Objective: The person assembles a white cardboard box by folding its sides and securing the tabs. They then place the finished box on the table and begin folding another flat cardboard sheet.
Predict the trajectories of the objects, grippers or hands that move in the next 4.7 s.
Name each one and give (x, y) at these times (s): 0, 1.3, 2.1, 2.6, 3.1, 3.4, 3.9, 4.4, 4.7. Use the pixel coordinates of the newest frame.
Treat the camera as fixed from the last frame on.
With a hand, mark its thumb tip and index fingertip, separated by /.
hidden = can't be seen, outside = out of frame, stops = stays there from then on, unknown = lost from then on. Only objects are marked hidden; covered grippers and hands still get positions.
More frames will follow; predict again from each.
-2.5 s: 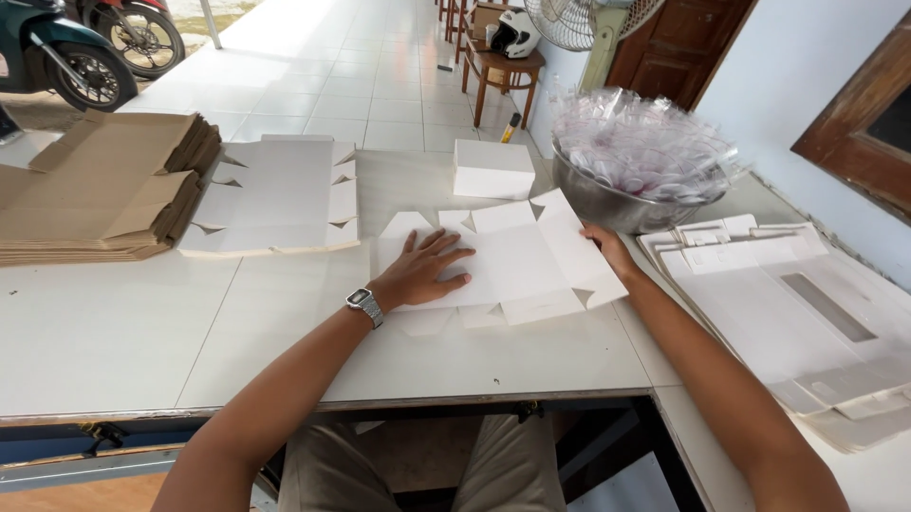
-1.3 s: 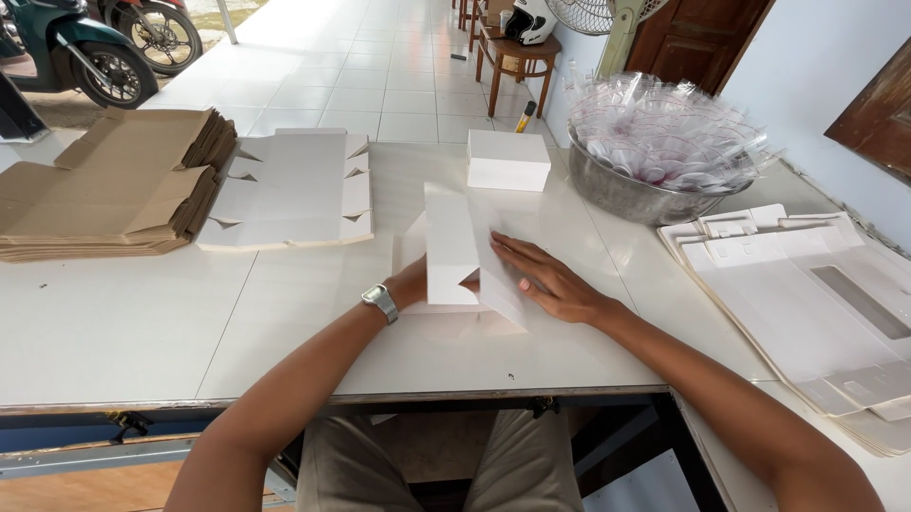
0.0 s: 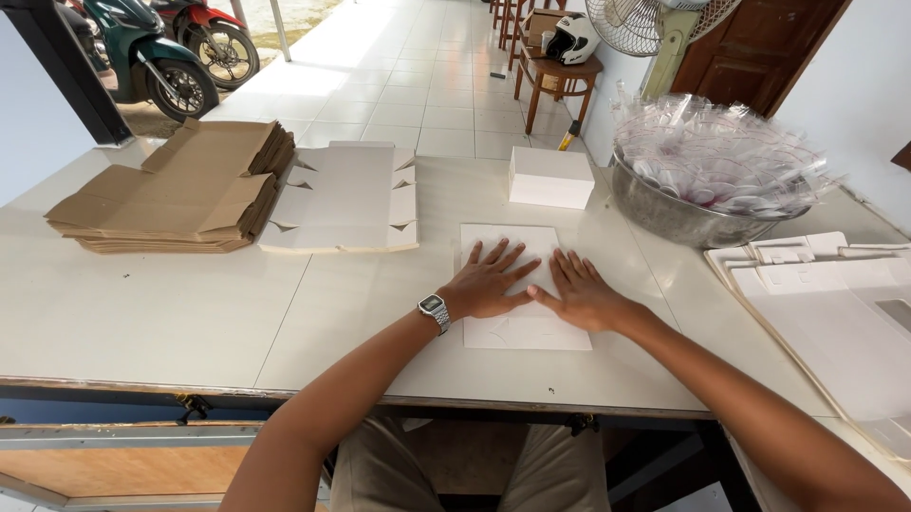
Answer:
left hand: (535, 293)/(538, 262) (538, 294)/(537, 263) (532, 286)/(538, 265) (529, 286)/(537, 266) (526, 287)/(534, 264) (530, 287)/(529, 260) (482, 243)/(457, 256) (537, 317)/(556, 284) (524, 310)/(527, 288)
right hand: (528, 291)/(551, 263) (528, 271)/(552, 246) (537, 308)/(559, 276) (537, 321)/(554, 281) (529, 282)/(548, 249) (546, 281)/(550, 261) (570, 249)/(562, 270) (601, 235)/(559, 252) (580, 251)/(563, 258)

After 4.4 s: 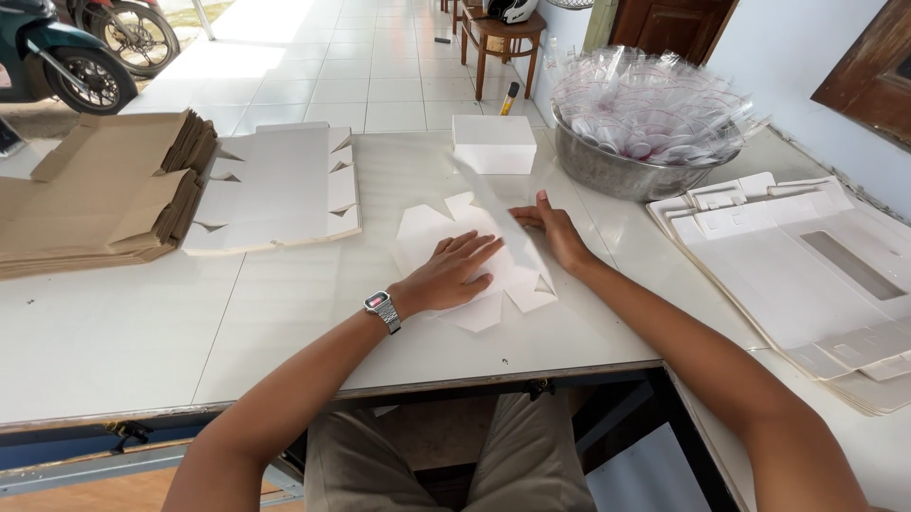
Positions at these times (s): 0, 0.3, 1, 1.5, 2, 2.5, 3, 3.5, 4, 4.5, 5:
white cardboard box blank: (481, 256) (469, 254) (458, 245) (438, 241) (420, 233) (432, 261) stops
left hand: (488, 278)/(504, 244) (477, 273)/(479, 251) (410, 284)/(421, 268) (399, 222)/(418, 216) (362, 192)/(390, 190) (456, 217)/(462, 193) (465, 233)/(468, 213) (473, 237)/(477, 216) stops
right hand: (542, 189)/(505, 212) (524, 208)/(510, 217) (525, 199)/(499, 211) (492, 243)/(477, 213) (469, 267)/(460, 224) (467, 271)/(457, 240) (460, 303)/(475, 254) (468, 269)/(482, 226) (469, 279)/(484, 237) (465, 281)/(485, 236) (459, 265)/(476, 218)

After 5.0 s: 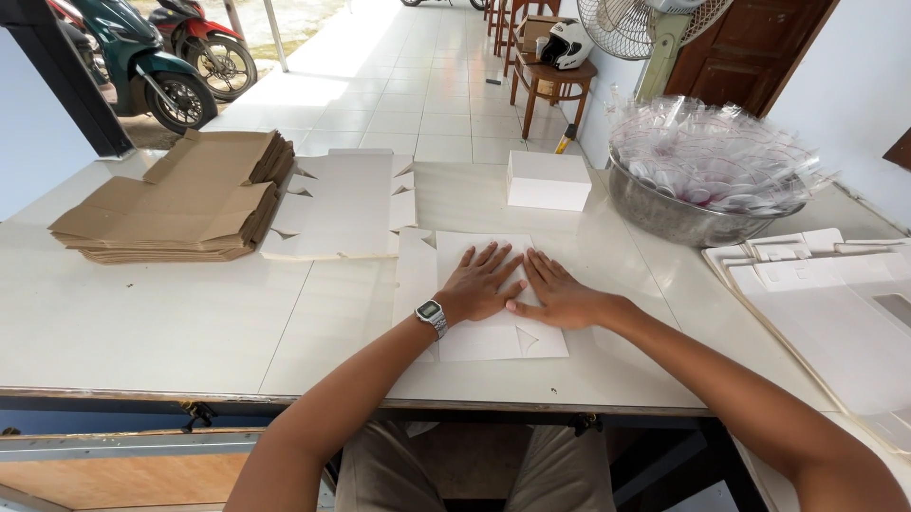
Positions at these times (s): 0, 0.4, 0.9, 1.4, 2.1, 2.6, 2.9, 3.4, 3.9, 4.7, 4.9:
white cardboard box blank: (478, 294) (472, 295) (473, 305) (502, 292) (609, 293) (553, 336) (536, 336) (520, 324) (517, 321) (511, 321) (508, 319)
left hand: (521, 285)/(524, 258) (527, 285)/(523, 258) (441, 242)/(418, 273) (453, 242)/(424, 272) (552, 340)/(582, 323) (516, 329)/(542, 316) (518, 323)/(537, 305) (519, 305)/(527, 287) stops
right hand: (505, 309)/(524, 263) (525, 386)/(540, 315) (541, 337)/(543, 322) (590, 286)/(575, 300) (691, 131)/(591, 158) (699, 240)/(643, 257) (638, 257)/(639, 260) (612, 286)/(621, 273) (592, 304)/(603, 281) (602, 325)/(603, 293) (623, 362)/(619, 322)

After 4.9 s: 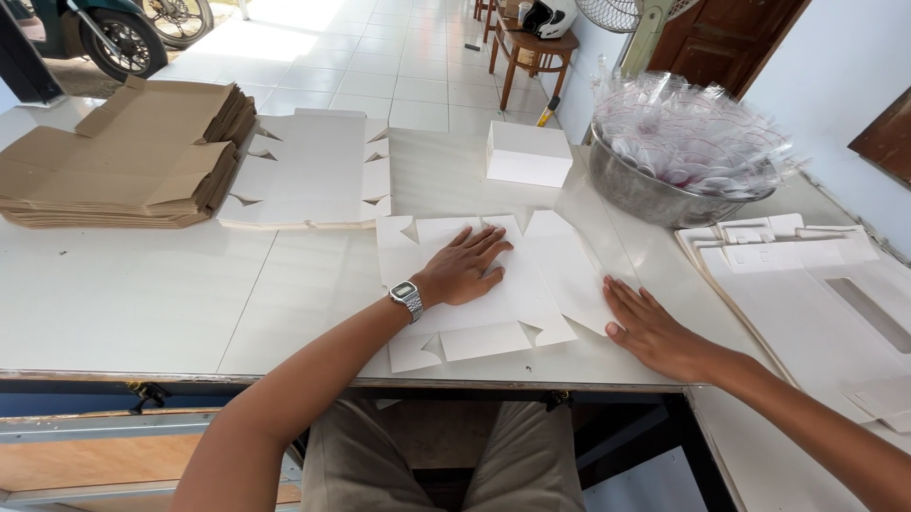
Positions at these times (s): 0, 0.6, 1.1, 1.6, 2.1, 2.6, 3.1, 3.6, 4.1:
white cardboard box blank: (491, 284) (500, 278) (502, 280) (495, 288) (499, 292) (500, 290) (504, 302) (497, 305) (502, 313)
left hand: (502, 272)/(510, 250) (505, 266)/(510, 248) (507, 269)/(513, 250) (504, 277)/(512, 254) (504, 278)/(513, 255) (507, 277)/(515, 252) (569, 276)/(559, 269) unknown
right hand: (603, 326)/(599, 289) (564, 237)/(569, 219) (568, 225)/(580, 231) (572, 243)/(565, 211) (552, 238)/(572, 255) (551, 237)/(557, 254) (564, 239)/(572, 254) (575, 243)/(584, 258) (580, 245)/(588, 265)

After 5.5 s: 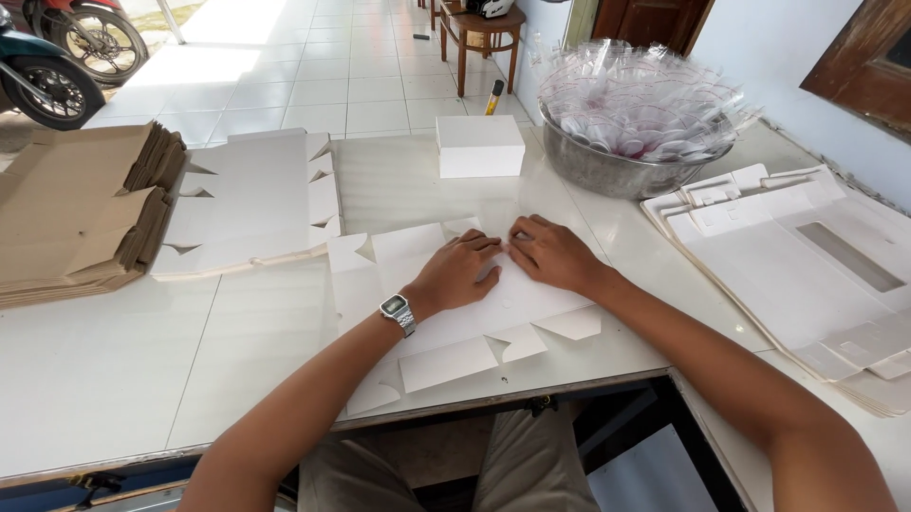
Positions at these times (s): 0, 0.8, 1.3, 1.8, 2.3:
left hand: (497, 267)/(505, 251) (450, 228)/(456, 207) (481, 251)/(475, 256) (493, 277)/(487, 249) (500, 283)/(473, 250)
right hand: (508, 243)/(522, 254) (513, 219)/(511, 210) (514, 218)/(513, 210) (513, 216)/(512, 212) (509, 219)/(519, 240)

